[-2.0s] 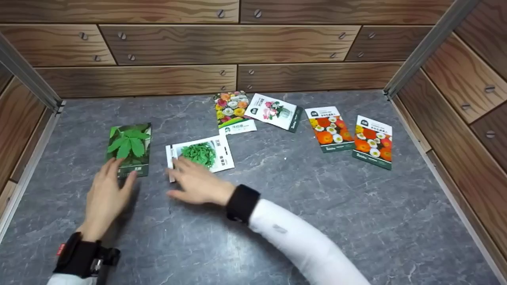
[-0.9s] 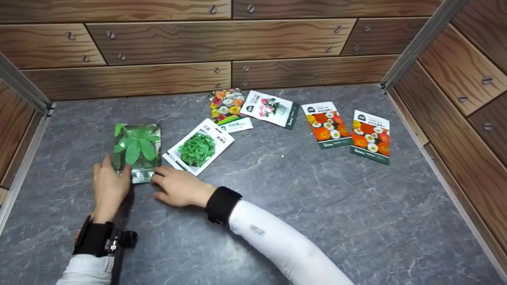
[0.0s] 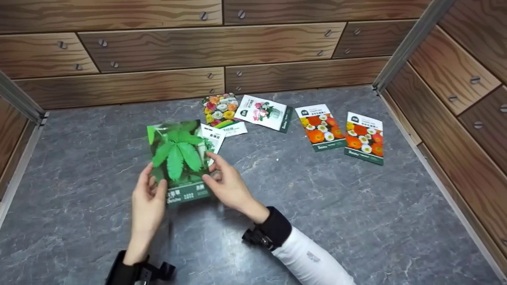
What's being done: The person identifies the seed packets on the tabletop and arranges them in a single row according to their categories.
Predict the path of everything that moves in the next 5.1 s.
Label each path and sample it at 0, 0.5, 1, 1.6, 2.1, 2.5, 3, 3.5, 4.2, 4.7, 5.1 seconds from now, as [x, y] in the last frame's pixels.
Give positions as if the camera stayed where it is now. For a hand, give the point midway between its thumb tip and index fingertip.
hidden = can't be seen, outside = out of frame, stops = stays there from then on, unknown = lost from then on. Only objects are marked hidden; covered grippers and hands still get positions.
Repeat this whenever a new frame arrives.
green mimosa leaf seed packet: [179, 162] [190, 169] [192, 187] [202, 204] [197, 206] [173, 212] [153, 207] [149, 204] stops
left hand: [169, 174] [181, 179] [185, 194] [197, 212] [203, 219] [180, 225] [161, 220] [155, 216] [162, 190] [203, 175] [213, 166]
right hand: [213, 169] [223, 173] [220, 192] [226, 212] [222, 217] [197, 224] unknown

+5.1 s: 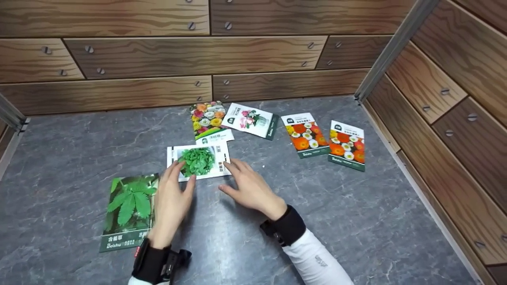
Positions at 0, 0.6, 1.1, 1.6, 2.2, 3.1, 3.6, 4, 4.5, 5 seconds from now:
white mint seed packet: [199, 161] [199, 160] [201, 160] [209, 155] [213, 179] [207, 174] [208, 180] [209, 196] [209, 196] [206, 199]
left hand: [199, 172] [199, 172] [208, 182] [210, 178] [200, 170] [197, 175] [199, 183] [204, 199] [216, 206] [213, 211]
right hand: [230, 176] [231, 174] [236, 167] [247, 161] [245, 163] [236, 173] [234, 177] [232, 196] [228, 203] [227, 207]

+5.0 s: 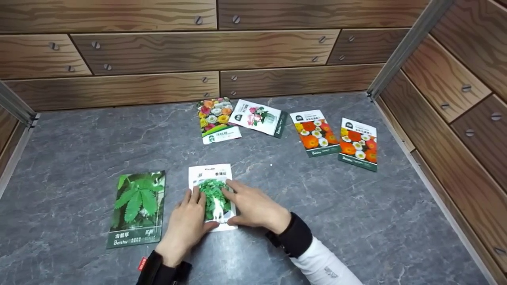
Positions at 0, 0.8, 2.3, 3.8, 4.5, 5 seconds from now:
white mint seed packet: [212, 197] [198, 201] [192, 201] stops
multicolored lisianthus seed packet: [218, 120] [218, 120] [218, 120] [207, 128] [201, 131] [208, 132]
left hand: [220, 210] [205, 214] [199, 214] [207, 153] stops
right hand: [233, 206] [221, 212] [218, 214] [231, 154] [224, 143] [230, 143]

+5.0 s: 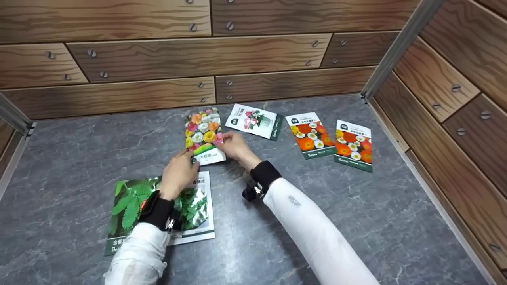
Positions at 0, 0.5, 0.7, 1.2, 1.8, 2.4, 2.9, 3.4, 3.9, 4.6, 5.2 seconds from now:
multicolored lisianthus seed packet: [204, 136] [215, 139] [221, 149] [235, 163] [242, 177] [244, 194] [243, 198] [242, 198] [240, 198] [242, 197] [244, 201]
left hand: [204, 159] [202, 155] [210, 163] [223, 177] [230, 185] [237, 206] [236, 211] [244, 214] [241, 214] [242, 213] [241, 185]
right hand: [227, 147] [241, 153] [249, 163] [265, 165] [264, 177] [264, 196] [263, 203] [260, 209] [258, 209] [257, 206] [269, 163]

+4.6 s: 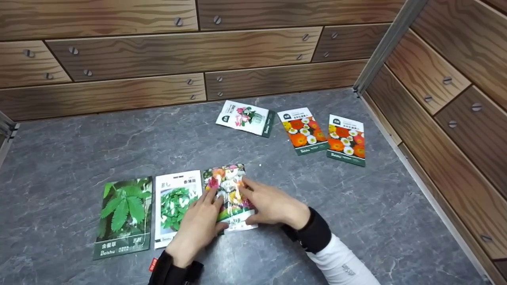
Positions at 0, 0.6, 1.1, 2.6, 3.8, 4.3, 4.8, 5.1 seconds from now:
white pink-lotus seed packet: [246, 118] [246, 118] [245, 118] [220, 127] [247, 164] [252, 166] [266, 175] [274, 177]
left hand: [235, 212] [233, 184] [227, 167] [220, 146] [236, 176] [241, 178] [257, 190] [266, 192]
right hand: [249, 205] [261, 160] [267, 133] [246, 138] [276, 164] [280, 165] [294, 172] [300, 173]

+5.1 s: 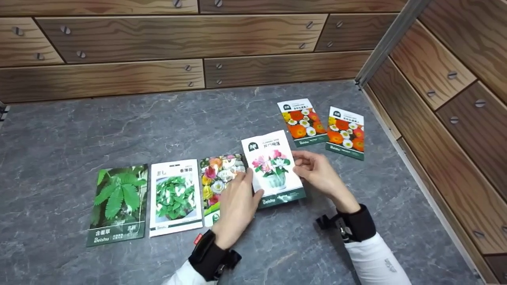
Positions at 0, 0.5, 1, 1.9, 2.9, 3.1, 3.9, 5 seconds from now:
white pink-lotus seed packet: [273, 169] [274, 173] [273, 179] stops
orange poppy seed packet: [303, 122] [303, 122] [303, 122] [303, 122] [303, 122] [303, 122] [273, 120] [252, 119]
left hand: [263, 183] [274, 191] [273, 197] [274, 200] [270, 181] [262, 174] [252, 149] [255, 145]
right hand: [298, 164] [297, 167] [292, 178] [290, 182] [299, 165] [310, 151] [287, 139] [270, 127]

